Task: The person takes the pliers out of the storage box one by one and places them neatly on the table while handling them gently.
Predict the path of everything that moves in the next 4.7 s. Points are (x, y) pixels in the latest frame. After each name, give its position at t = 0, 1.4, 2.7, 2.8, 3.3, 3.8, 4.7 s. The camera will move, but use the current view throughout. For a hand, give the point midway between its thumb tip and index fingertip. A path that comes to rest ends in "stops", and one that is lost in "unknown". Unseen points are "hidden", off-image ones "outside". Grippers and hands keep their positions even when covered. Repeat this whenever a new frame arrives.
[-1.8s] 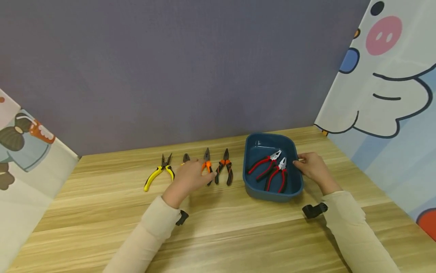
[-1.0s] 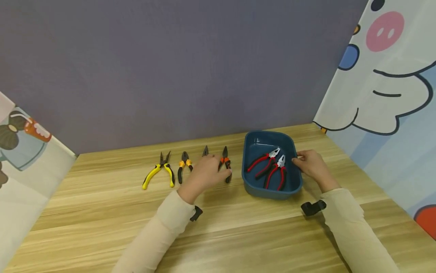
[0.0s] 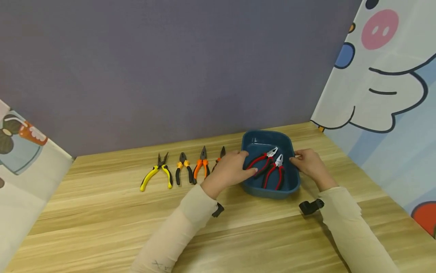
left hand: (255, 162) (264, 169) (265, 171) (265, 170) (266, 171) stops

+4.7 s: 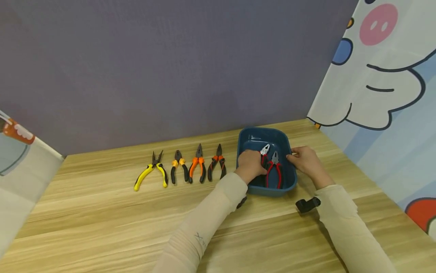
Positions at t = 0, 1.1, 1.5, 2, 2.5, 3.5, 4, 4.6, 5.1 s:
red and black combination pliers: (261, 158) (265, 156) (267, 157) (265, 156) (254, 156) (226, 161) (210, 163) (192, 163) (177, 163)
left hand: (265, 171) (266, 172) (266, 174) (262, 174) (249, 175) (223, 179) (207, 179) (190, 178) (176, 178)

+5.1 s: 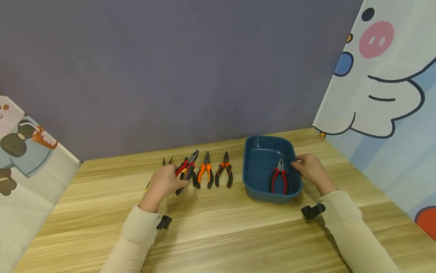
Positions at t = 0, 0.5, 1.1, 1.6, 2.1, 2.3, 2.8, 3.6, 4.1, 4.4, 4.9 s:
red and black combination pliers: (187, 167) (174, 167) (163, 168) (154, 169) (145, 170) (141, 171) (139, 174) stops
left hand: (185, 181) (173, 181) (160, 184) (152, 184) (144, 186) (141, 187) stops

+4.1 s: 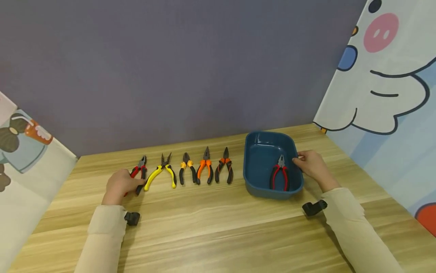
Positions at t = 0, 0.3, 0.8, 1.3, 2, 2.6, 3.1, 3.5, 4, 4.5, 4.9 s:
left hand: (138, 186) (138, 186) (137, 184) (139, 175) (167, 171) (187, 170) (201, 169) (216, 167) (230, 165) (246, 165) (259, 166)

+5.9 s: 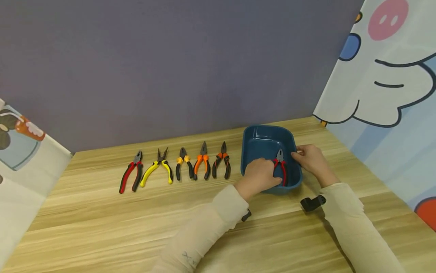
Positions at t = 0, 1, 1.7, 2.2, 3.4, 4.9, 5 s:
left hand: (279, 182) (288, 181) (288, 176) (287, 178) (283, 176) (277, 177) (277, 177)

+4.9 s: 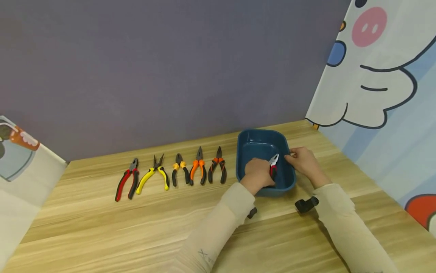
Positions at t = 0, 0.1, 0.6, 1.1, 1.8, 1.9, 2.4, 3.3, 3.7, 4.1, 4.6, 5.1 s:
red and black combination pliers: (270, 168) (270, 167) (268, 164) (272, 160) (272, 156) (271, 156) (261, 159) (235, 160) (224, 160) (215, 161) (200, 163) (188, 162)
left hand: (272, 179) (272, 179) (271, 177) (275, 173) (274, 173) (272, 174) (260, 178) (235, 180) (223, 179) (214, 180) (198, 180) (189, 177)

